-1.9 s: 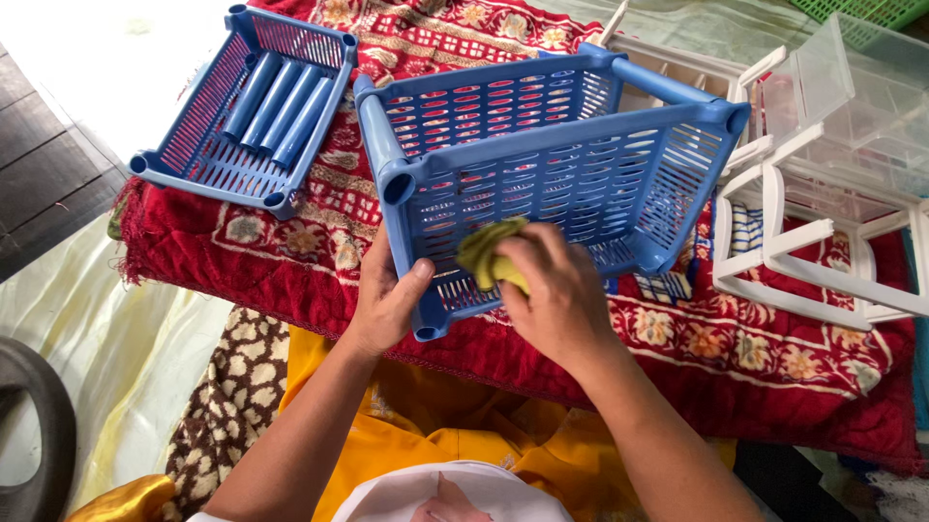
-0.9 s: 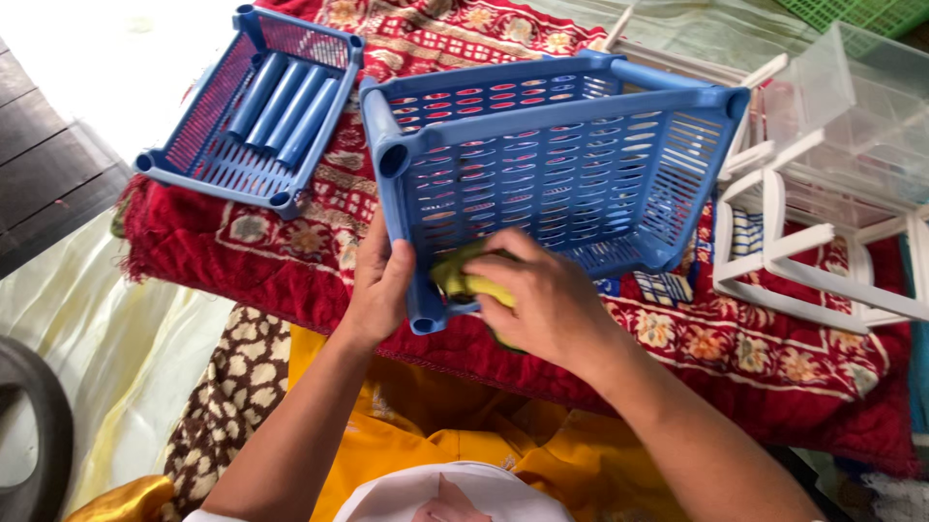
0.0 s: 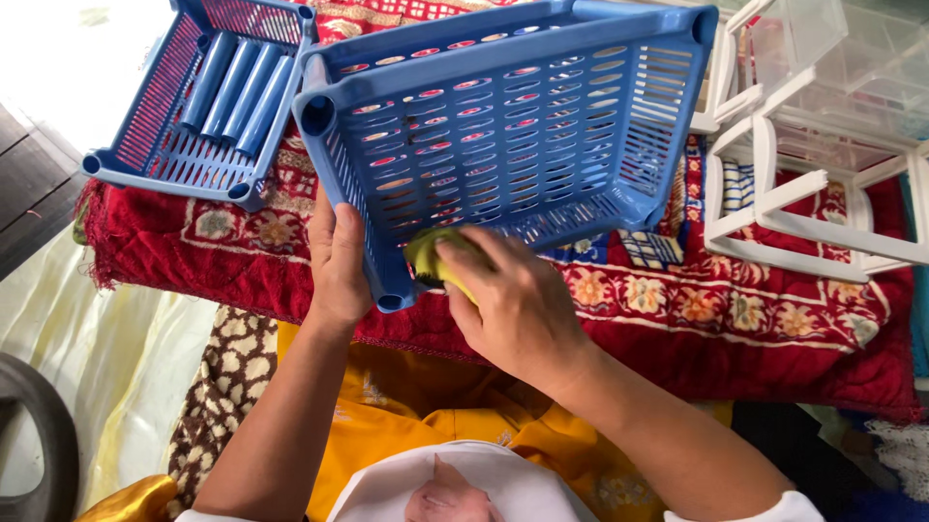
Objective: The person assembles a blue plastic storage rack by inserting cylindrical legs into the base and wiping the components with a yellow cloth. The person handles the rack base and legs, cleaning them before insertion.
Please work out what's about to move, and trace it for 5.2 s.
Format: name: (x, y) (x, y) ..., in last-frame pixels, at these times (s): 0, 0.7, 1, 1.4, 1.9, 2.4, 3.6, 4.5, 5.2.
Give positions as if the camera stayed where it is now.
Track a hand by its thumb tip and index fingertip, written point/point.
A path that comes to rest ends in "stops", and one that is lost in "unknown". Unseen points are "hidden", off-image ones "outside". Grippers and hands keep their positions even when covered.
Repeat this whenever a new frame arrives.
blue two-tier plastic rack: (496, 142) (474, 114) (469, 97) (470, 125) (455, 93) (472, 97) (459, 129) (465, 129) (465, 118)
yellow cloth: (440, 258) (546, 135) (478, 178) (526, 122) (554, 164) (445, 235) (648, 178) (578, 206) (639, 243)
left hand: (343, 203)/(361, 149) (304, 96)/(373, 87) (363, 172)/(281, 106) (264, 98)/(364, 121) (295, 109)/(289, 59) (331, 141)/(297, 72) (421, 306)/(387, 224) (433, 293)/(413, 225) (305, 122)/(281, 73)
right hand: (461, 276)/(453, 246) (529, 167)/(559, 127) (473, 203)/(502, 170) (515, 138)/(545, 89) (555, 176)/(572, 140) (460, 262)/(452, 224) (646, 183)/(667, 139) (580, 207)/(598, 162) (622, 209)/(653, 151)

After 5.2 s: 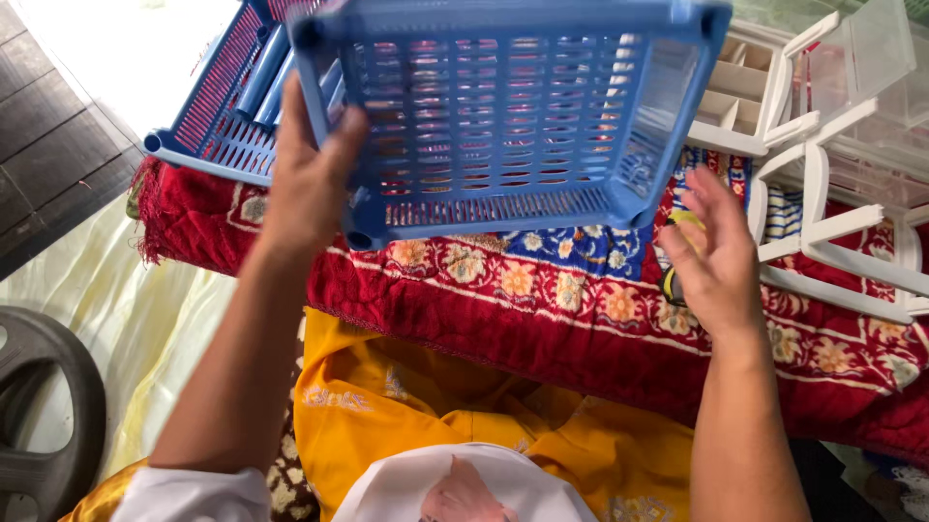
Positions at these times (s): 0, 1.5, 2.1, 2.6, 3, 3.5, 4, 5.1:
blue two-tier plastic rack: (505, 123) (592, 150) (592, 150) (592, 150) (592, 150) (592, 150) (511, 96) (513, 124)
yellow cloth: (682, 246) (682, 246) (682, 246) (682, 246) (682, 246) (682, 246) (682, 246) (533, 261)
blue cylindrical leg: (307, 111) (307, 111) (307, 111) (324, 104) (235, 60) (341, 226) (320, 164) (516, 263)
left hand: (357, 121)/(338, 71) (274, 132)/(268, 108) (289, 189)/(278, 184) (310, 151)/(304, 144) (266, 129)/(267, 117) (390, 254)/(378, 256) (387, 200)/(356, 204) (488, 270)/(518, 267)
right hand: (661, 228)/(699, 171) (500, 259)/(499, 239) (302, 225)/(298, 174) (295, 217)/(303, 181) (292, 195)/(310, 144) (606, 296)/(647, 300) (582, 205)/(605, 184) (526, 283)/(536, 235)

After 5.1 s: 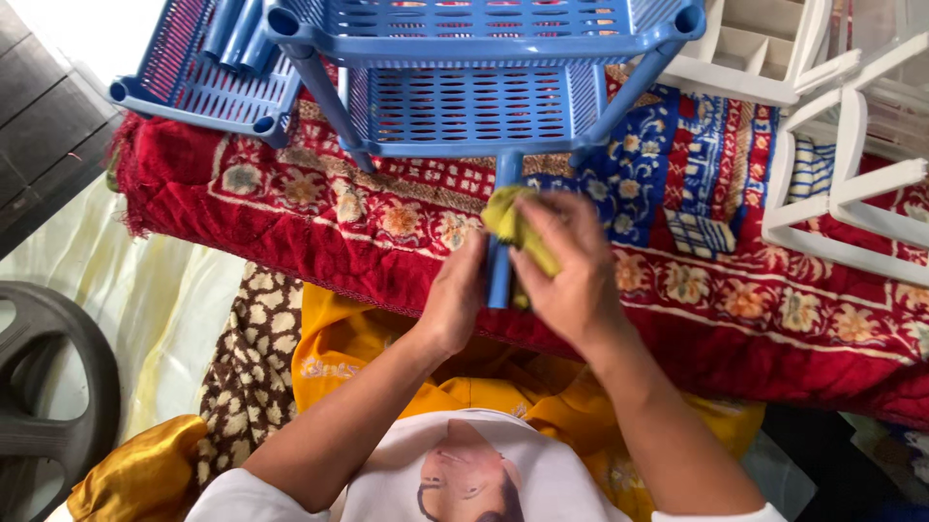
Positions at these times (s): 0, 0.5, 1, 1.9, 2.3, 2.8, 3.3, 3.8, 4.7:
yellow cloth: (518, 229) (512, 260) (501, 275) (485, 304) (530, 249) (563, 222) (484, 318) (545, 235) (508, 282)
blue cylindrical leg: (504, 229) (500, 258) (485, 236) (472, 226) (493, 288) (494, 278) (476, 241) (490, 284) (486, 252)
left hand: (475, 236)/(509, 231) (477, 241)/(523, 234) (447, 234)/(513, 232) (451, 212)/(476, 198) (497, 258)/(521, 250) (486, 262)/(509, 233) (459, 224)/(480, 201) (485, 250)/(508, 234) (467, 227)/(486, 204)
right hand: (514, 251)/(523, 200) (511, 283)/(510, 237) (496, 289)/(495, 251) (487, 325)/(464, 287) (520, 258)/(526, 213) (548, 233)/(551, 185) (481, 329)/(458, 291) (522, 254)/(521, 204) (504, 306)/(489, 262)

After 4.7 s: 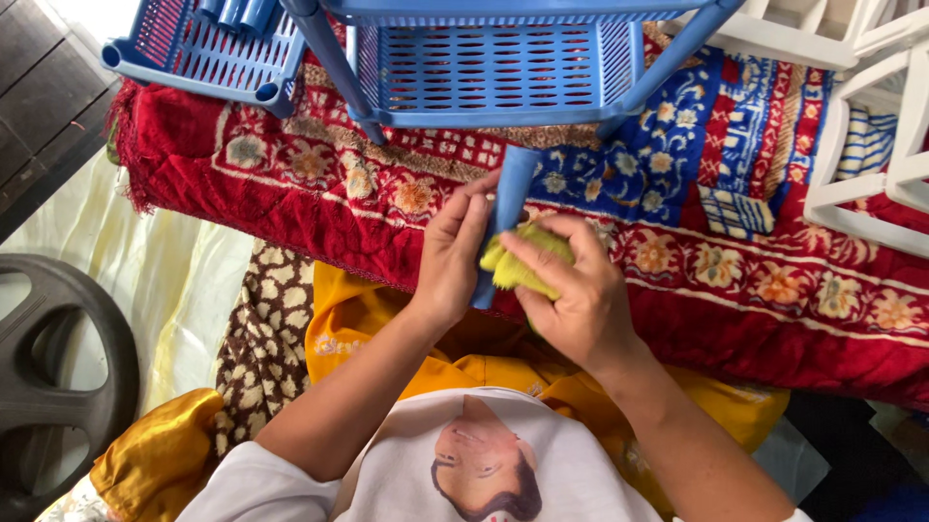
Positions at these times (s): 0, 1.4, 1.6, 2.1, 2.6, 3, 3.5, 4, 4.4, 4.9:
yellow cloth: (525, 258) (543, 242) (504, 286) (541, 247) (581, 200) (547, 209) (508, 250) (642, 207) (702, 232) (838, 290)
blue cylindrical leg: (504, 226) (510, 239) (480, 198) (511, 233) (517, 216) (508, 238) (494, 216) (460, 191) (548, 189) (741, 143)
left hand: (483, 198)/(504, 173) (499, 216)/(518, 190) (456, 176)/(477, 144) (495, 207)/(512, 177) (515, 227)/(515, 183) (499, 211)/(511, 179) (477, 175)/(504, 158) (443, 152)/(460, 120) (561, 179)/(562, 137) (687, 119)/(678, 21)
right hand: (521, 283)/(507, 238) (525, 256)/(540, 217) (503, 298)/(502, 264) (534, 246)/(542, 210) (566, 205)/(583, 166) (552, 218)/(559, 174) (508, 261)/(501, 220) (610, 220)/(622, 177) (631, 212)/(647, 167) (711, 171)/(718, 134)

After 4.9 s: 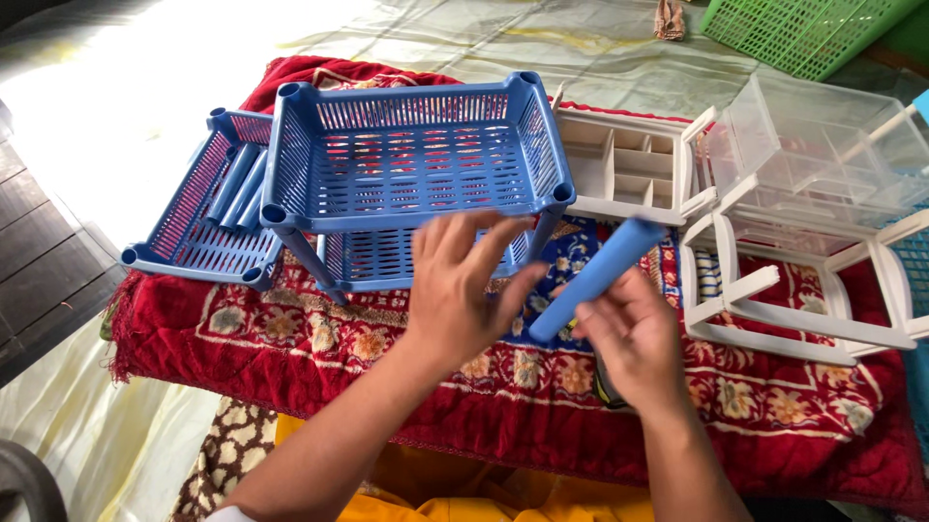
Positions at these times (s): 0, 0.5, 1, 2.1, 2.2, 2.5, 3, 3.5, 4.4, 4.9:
blue two-tier plastic rack: (418, 177) (410, 187) (411, 198) (403, 174) (400, 172) (402, 175) (403, 183) (408, 187) (389, 186) (385, 201)
blue cylindrical leg: (595, 281) (669, 190) (598, 180) (646, 241) (641, 284) (618, 325) (606, 330) (591, 334) (606, 312) (570, 277)
left hand: (542, 272)/(522, 222) (514, 264)/(514, 234) (483, 303)/(503, 280) (489, 250)/(490, 237) (488, 249)/(493, 241) (505, 262)/(505, 244) (506, 269)/(510, 256) (511, 272)/(511, 256) (511, 272)/(505, 253) (472, 240)/(417, 208)
right hand: (582, 301)/(581, 277) (653, 212)/(642, 189) (550, 209)/(567, 190) (614, 234)/(607, 240) (593, 271)/(602, 262) (565, 303)/(586, 287) (556, 307)/(575, 290) (546, 304)/(568, 289) (551, 293)/(571, 276) (530, 273)/(527, 265)

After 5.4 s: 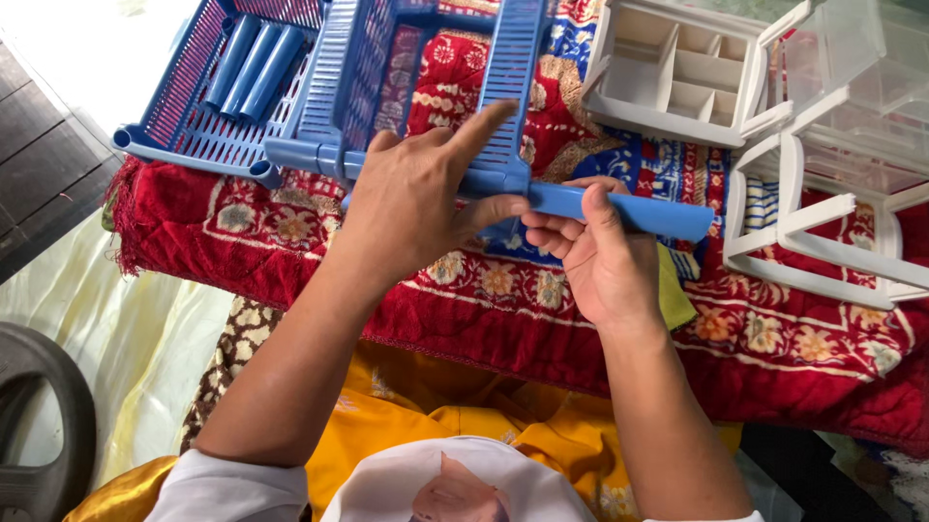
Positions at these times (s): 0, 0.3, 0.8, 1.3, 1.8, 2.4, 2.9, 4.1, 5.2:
blue two-tier plastic rack: (421, 109) (408, 115) (418, 125) (420, 128) (423, 127) (423, 121) (424, 120) (418, 116) (431, 91)
blue cylindrical leg: (621, 212) (603, 223) (613, 235) (610, 239) (610, 240) (615, 240) (613, 244) (606, 241) (601, 180)
left hand: (523, 217)/(491, 104) (504, 232)/(475, 163) (503, 240)/(469, 181) (490, 245)/(471, 179) (487, 242)/(481, 183) (489, 242)/(485, 184) (491, 243)/(487, 188) (491, 240)/(496, 173) (364, 197)/(320, 148)
right hand: (605, 188)/(574, 185) (634, 211)/(590, 199) (663, 239)/(648, 230) (653, 242)/(643, 230) (645, 245)/(645, 231) (773, 170)/(663, 183) (741, 175)/(650, 187) (601, 239)/(601, 219) (481, 236)/(495, 239)

